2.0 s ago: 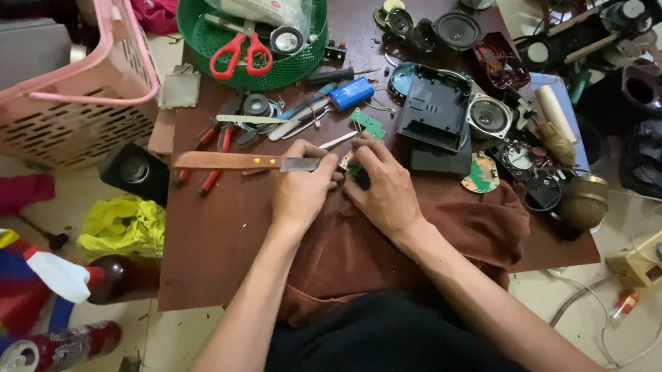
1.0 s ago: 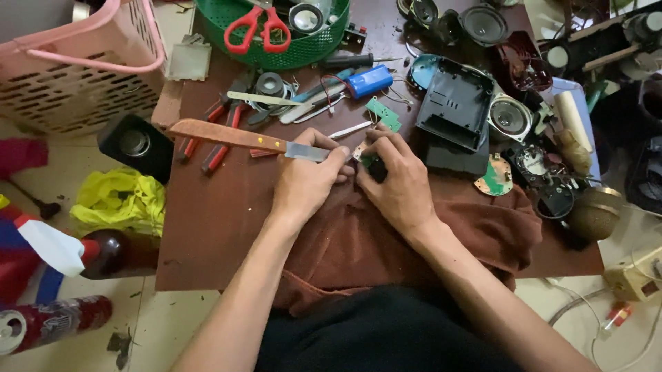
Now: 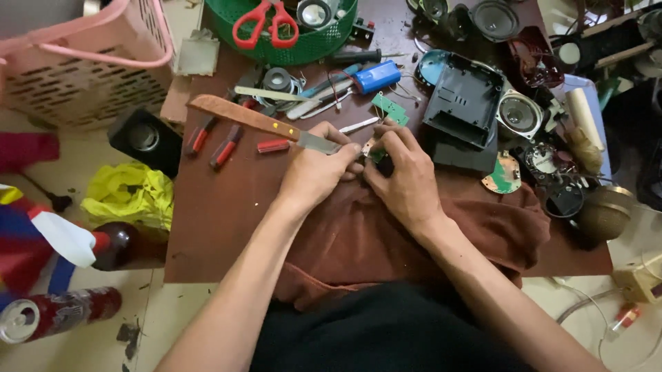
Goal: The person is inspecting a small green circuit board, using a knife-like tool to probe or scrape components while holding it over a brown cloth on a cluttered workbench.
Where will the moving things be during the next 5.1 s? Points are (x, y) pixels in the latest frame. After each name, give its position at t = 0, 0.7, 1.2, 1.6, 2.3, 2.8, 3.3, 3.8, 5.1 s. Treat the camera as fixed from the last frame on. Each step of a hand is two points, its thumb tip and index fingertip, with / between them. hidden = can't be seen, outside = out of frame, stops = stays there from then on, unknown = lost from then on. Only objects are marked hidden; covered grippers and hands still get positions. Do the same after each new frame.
wooden-handled knife: (295, 135) (294, 137) (299, 138) (319, 160) (319, 147) (305, 138) (279, 139) (284, 147) (322, 135)
left hand: (358, 148)/(353, 147) (362, 147)/(355, 145) (361, 145)/(355, 145) (364, 148)/(359, 149) (367, 147)/(361, 145) (360, 148)/(355, 145) (354, 133)/(346, 134) (349, 142)/(341, 144) (359, 131)/(353, 137)

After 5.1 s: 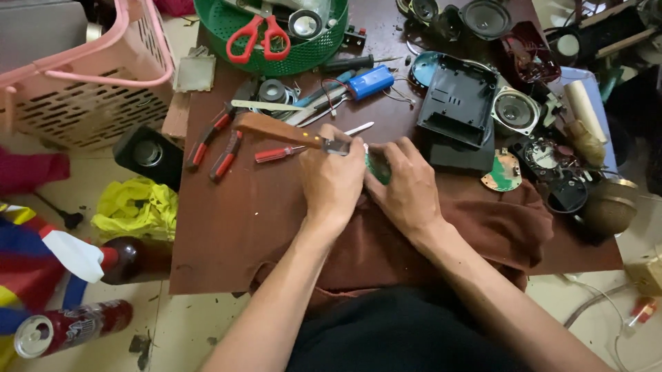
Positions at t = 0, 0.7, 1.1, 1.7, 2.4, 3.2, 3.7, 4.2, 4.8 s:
wooden-handled knife: (317, 142) (305, 140) (310, 138) (266, 155) (257, 153) (276, 131) (278, 136) stops
small green circuit board: (375, 165) (371, 162) (371, 164) (372, 156) (365, 161) (369, 164) (365, 166) (364, 155) (369, 155)
small black screwdriver: hidden hidden hidden hidden hidden hidden (336, 99) (321, 132) (326, 160)
left hand: (353, 136)/(348, 142) (350, 140)/(344, 143) (357, 139)/(348, 142) (345, 127)/(330, 141) (300, 102)/(312, 132) (335, 104)/(325, 95) (335, 111)/(326, 108) (344, 124)/(333, 127) (334, 154)/(344, 150)
right hand: (363, 170)/(372, 150) (362, 169)/(374, 150) (361, 170)/(373, 150) (361, 163)/(377, 139) (357, 168)/(364, 145) (359, 169)/(365, 148) (356, 174)/(359, 150) (358, 168)/(358, 145) (360, 171)/(367, 141)

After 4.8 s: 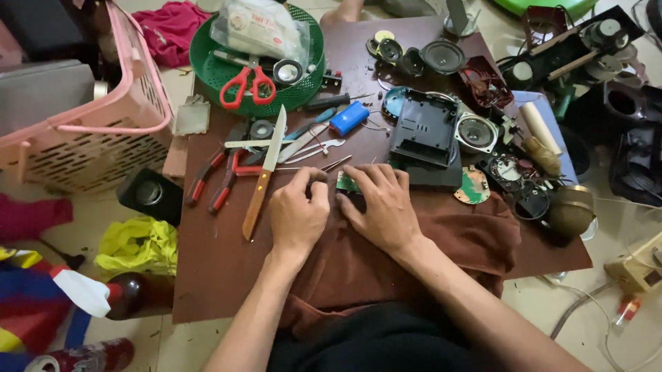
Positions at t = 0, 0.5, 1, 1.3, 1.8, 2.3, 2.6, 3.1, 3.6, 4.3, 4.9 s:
small black screwdriver: (309, 190) (321, 190) (315, 191) (320, 191) (330, 192) (329, 191) (327, 185) (324, 175) (319, 178) (319, 184) (329, 187)
left hand: (316, 184)/(324, 180) (333, 182)/(326, 181) (333, 181)/(322, 184) (333, 182)/(323, 185) (339, 183)/(332, 186) (337, 178)/(330, 183) (346, 185)/(342, 187) (334, 174)/(330, 177) (335, 174)/(328, 175) (334, 178)/(326, 179) (338, 184)/(333, 183)

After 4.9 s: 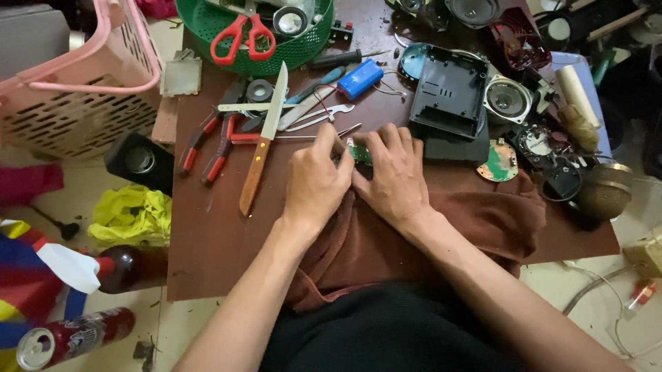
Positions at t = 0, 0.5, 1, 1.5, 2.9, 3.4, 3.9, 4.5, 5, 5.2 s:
small black screwdriver: (336, 157) (319, 147) (318, 151) (324, 152) (333, 156) stops

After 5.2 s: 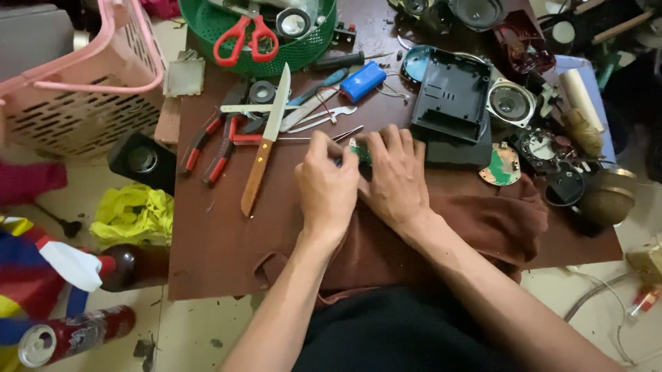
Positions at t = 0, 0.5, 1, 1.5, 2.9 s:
wooden-handled knife: (268, 139) (268, 139) (268, 139) (268, 139) (270, 125)
small black screwdriver: (337, 160) (332, 160) (334, 160) (335, 160) (331, 197)
left hand: (346, 150)/(339, 155) (343, 149)/(335, 155) (343, 149)/(336, 154) (342, 148)/(335, 154) (279, 133)/(272, 132)

